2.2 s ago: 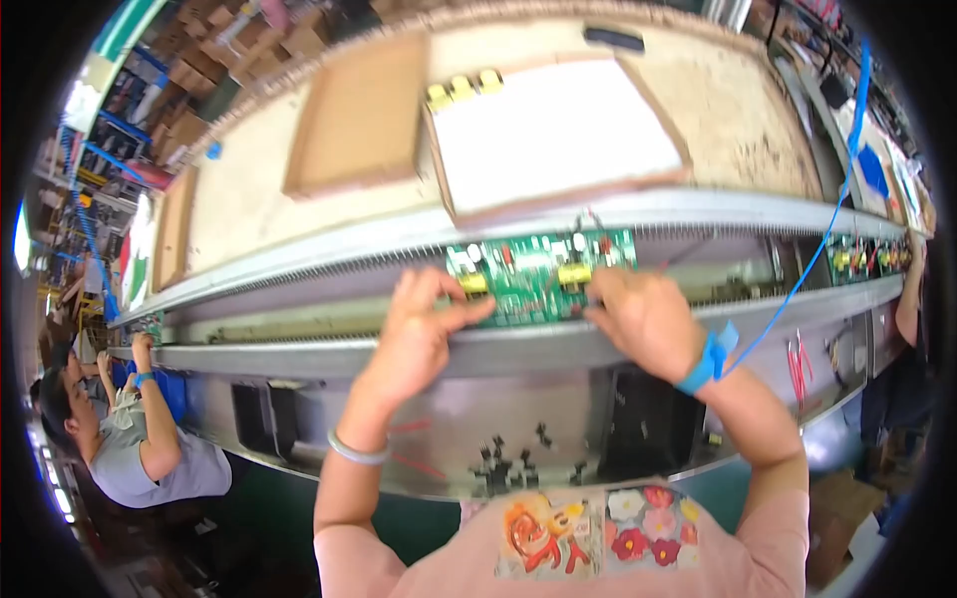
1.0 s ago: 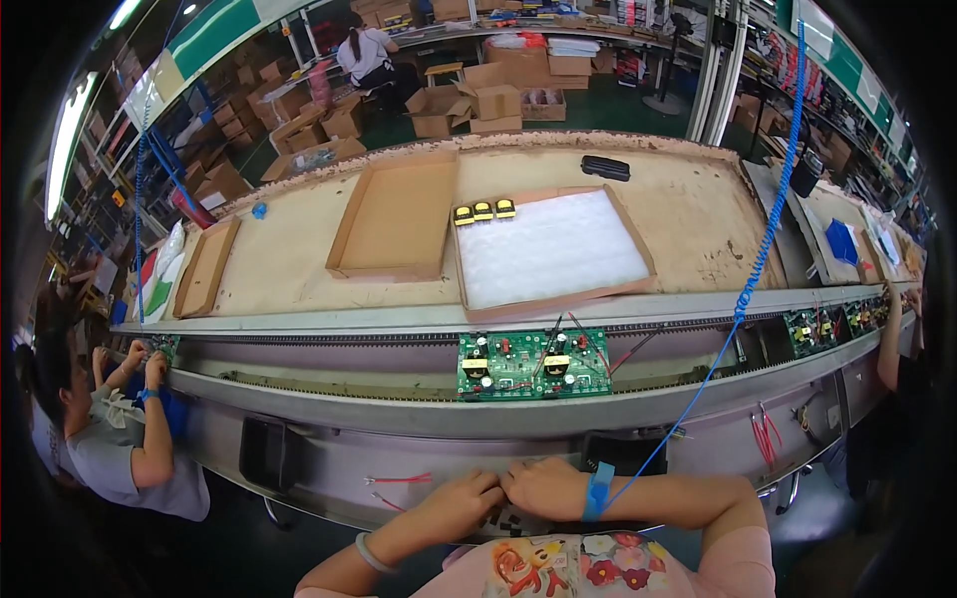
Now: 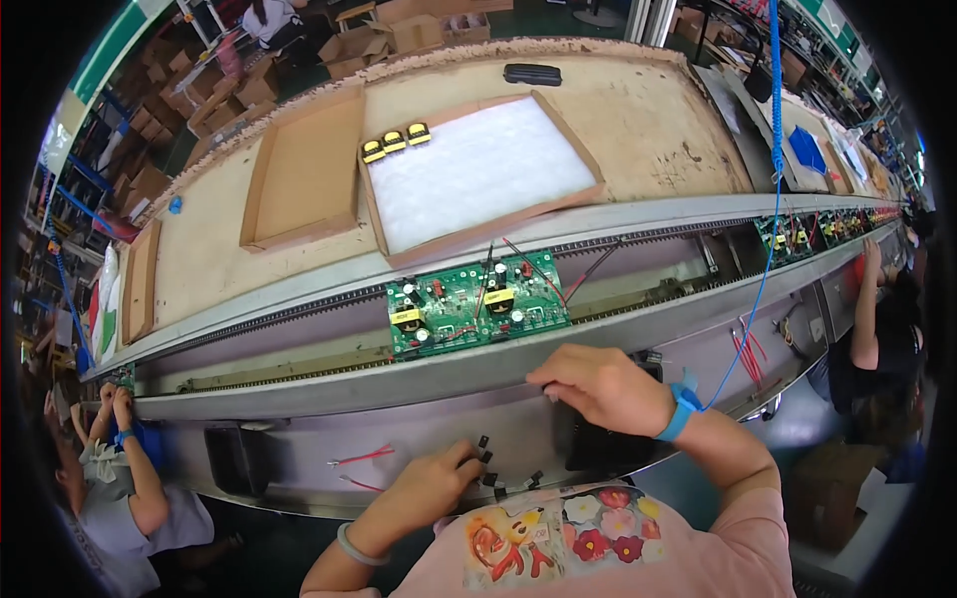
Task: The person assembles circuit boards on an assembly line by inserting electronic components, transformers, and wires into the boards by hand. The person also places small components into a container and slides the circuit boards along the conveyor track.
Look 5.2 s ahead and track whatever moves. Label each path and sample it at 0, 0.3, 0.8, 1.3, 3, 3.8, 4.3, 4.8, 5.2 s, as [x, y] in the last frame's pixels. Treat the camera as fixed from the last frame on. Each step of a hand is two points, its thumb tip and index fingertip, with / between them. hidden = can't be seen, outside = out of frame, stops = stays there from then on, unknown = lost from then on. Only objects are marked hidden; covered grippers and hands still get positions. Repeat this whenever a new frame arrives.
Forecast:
left hand: [474, 487]/[479, 475] [483, 468]/[487, 462] [484, 453]/[493, 435] [482, 437]/[489, 416] [528, 335]/[542, 324] [510, 436]/[508, 413] [501, 427]/[507, 414] [486, 405]/[503, 395] [503, 348]/[507, 335]
right hand: [552, 394]/[537, 377] [580, 323]/[576, 310] [577, 317]/[574, 307] [576, 324]/[574, 314] [534, 482]/[532, 469] [559, 324]/[553, 319] [562, 329]/[558, 326] [560, 348]/[551, 336] [508, 472]/[507, 461]

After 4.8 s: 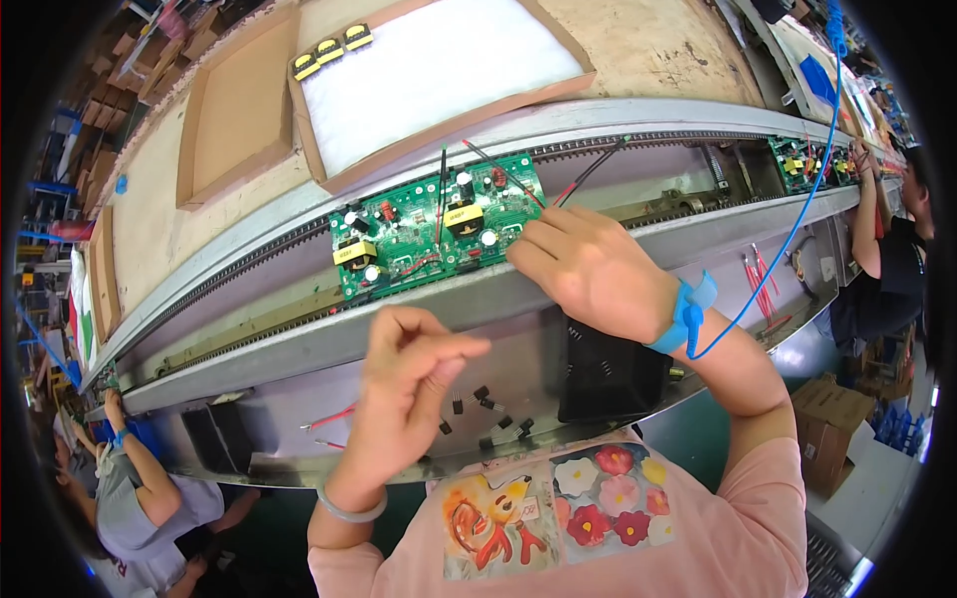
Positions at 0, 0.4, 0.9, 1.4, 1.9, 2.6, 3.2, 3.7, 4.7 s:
left hand: [455, 355]/[474, 342] [471, 280]/[475, 263] [486, 257]/[491, 244] [488, 264]/[494, 252] [483, 264]/[486, 253] [479, 281]/[493, 260] [495, 436]/[511, 420] [456, 396]/[461, 377] [411, 291]/[412, 281]
right hand: [544, 275]/[532, 261] [492, 422]/[490, 409] [479, 419]/[479, 407] [469, 425]/[468, 410] [469, 427]/[468, 413] [493, 448]/[488, 433] [470, 271]/[462, 263] [463, 266]/[456, 261] [488, 409]/[484, 397]

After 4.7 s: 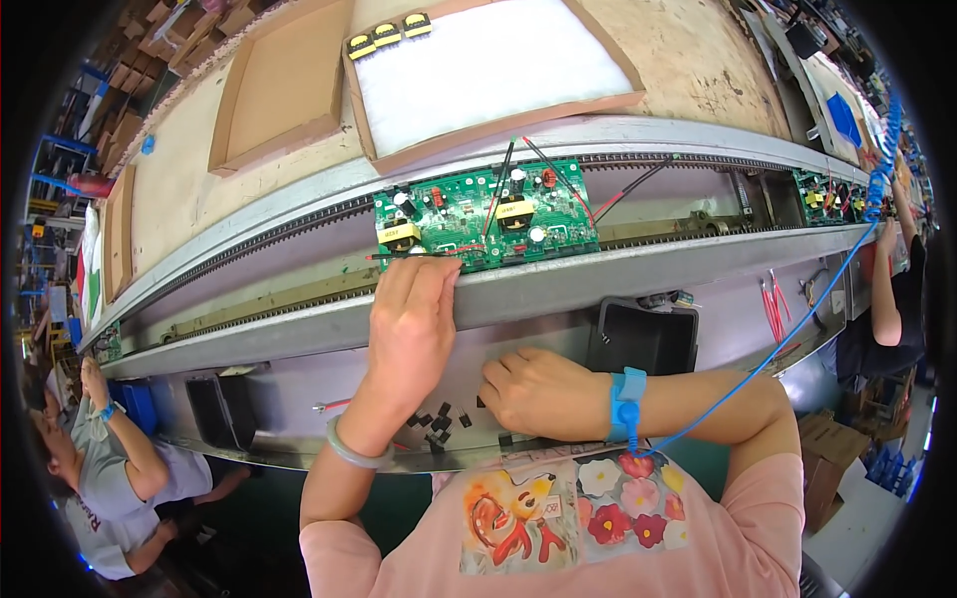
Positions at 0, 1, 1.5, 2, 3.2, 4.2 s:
small black transistor: hidden hidden [453, 349] [421, 281] [440, 264] hidden
left hand: [451, 279]/[455, 268] [477, 420]/[485, 408] [442, 359]/[442, 343] [416, 292]/[412, 279] [424, 297]/[432, 265] [369, 158]/[363, 145]
right hand: [509, 405]/[507, 393] [490, 278]/[480, 266] [475, 262]/[468, 253] [478, 275]/[469, 266] [484, 290]/[463, 272] [633, 93]/[623, 73]

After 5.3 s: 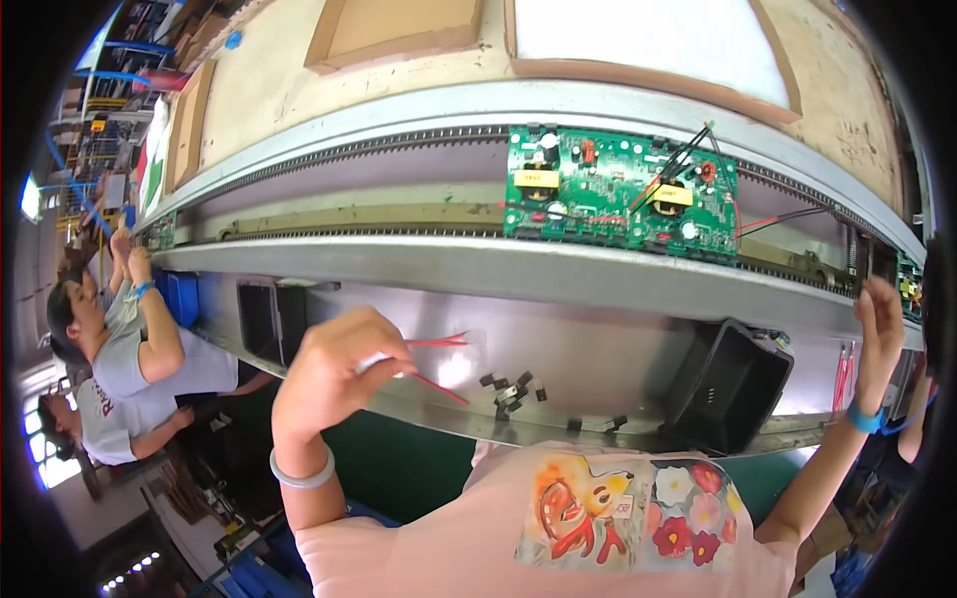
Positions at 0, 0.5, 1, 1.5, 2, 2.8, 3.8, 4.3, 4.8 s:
red wire pair with white connector: [426, 342] [425, 333] [456, 344] [600, 320] [680, 242] [688, 229] [630, 221] stops
red wire with metal terminal: hidden hidden hidden hidden [871, 382] [826, 344] [761, 263] [750, 205] [763, 162]
red wire with metal terminal: hidden hidden hidden hidden hidden [796, 388] [738, 290] [734, 266] [728, 269]
left hand: [404, 357]/[400, 348] [408, 342]/[420, 332] [452, 362]/[459, 345] [594, 336]/[585, 331] [663, 242]/[683, 229] [696, 225]/[712, 206] [521, 207]/[535, 191] [535, 212]/[557, 204] [546, 198]/[560, 203]
right hand: [867, 296]/[871, 277] [872, 384]/[876, 380] [838, 383]/[844, 371] [842, 387]/[845, 371] [858, 386]/[863, 379] [801, 340]/[817, 339] [746, 265]/[758, 262] [734, 260]/[751, 251] [738, 278]/[729, 263]

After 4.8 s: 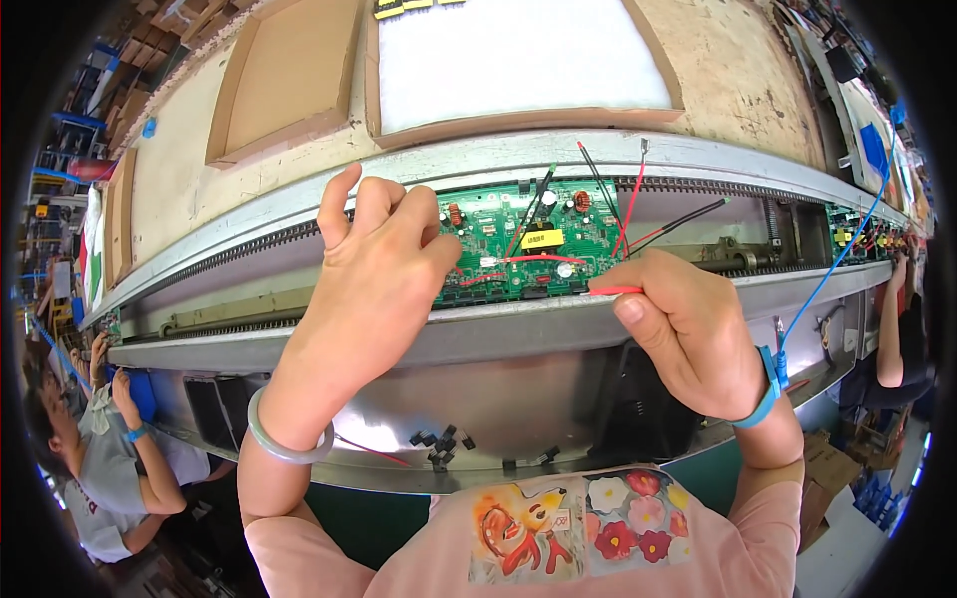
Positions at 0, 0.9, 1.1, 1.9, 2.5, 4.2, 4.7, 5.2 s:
red wire with metal terminal: [631, 202] [631, 202] [631, 202] [631, 202] [631, 202] [626, 203] [613, 216] [612, 208]
red wire with metal terminal: [615, 290] [494, 185] [482, 211] [480, 232] [447, 231] stops
left hand: [419, 263]/[433, 265] [381, 259]/[402, 190] [347, 322]/[330, 284] [350, 334]/[338, 313] [352, 334]/[341, 312] [618, 184]/[623, 173] [629, 185]/[626, 184] [632, 193]/[618, 197]
right hand: [615, 304]/[607, 289] [514, 191]/[504, 178] [505, 222]/[501, 205] [501, 242]/[503, 229] [667, 249]/[678, 245] [636, 271]/[651, 268] stops

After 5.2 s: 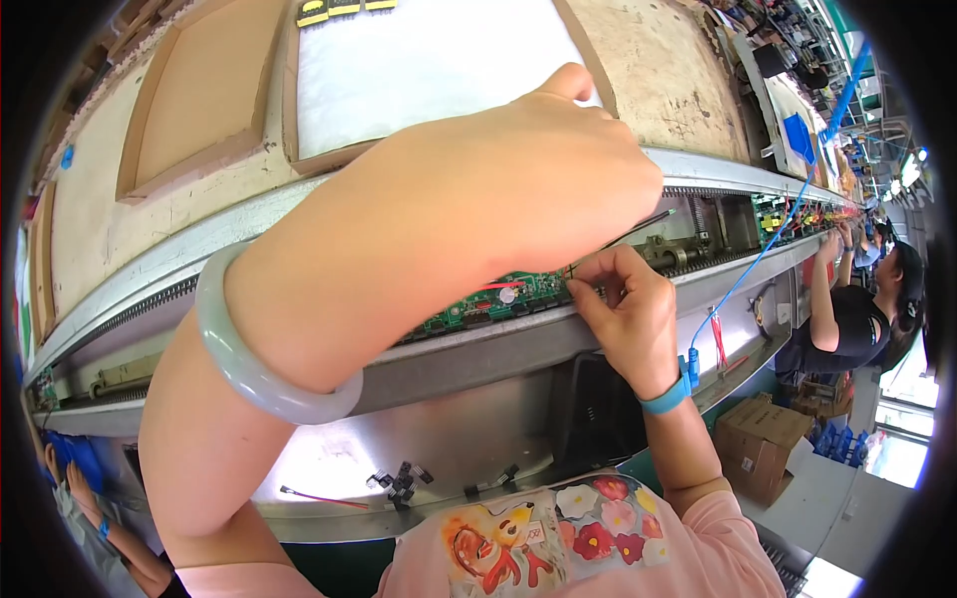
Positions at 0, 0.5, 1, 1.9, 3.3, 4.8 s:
green circuit board: [471, 303] [471, 303] [471, 303] [471, 303] [471, 303] [644, 237]
red wire with metal terminal: [559, 233] [554, 225] [571, 242] hidden hidden [705, 213]
left hand: [574, 211]/[559, 216] [540, 160]/[529, 152] [592, 196]/[562, 186] [581, 210]/[584, 205] [596, 251]/[580, 259] [494, 292]/[513, 232]
right hand: [579, 285]/[590, 278] [577, 287]/[587, 278] [575, 286]/[584, 278] [577, 287]/[584, 275] [582, 283]/[587, 279] [558, 351]/[565, 312]

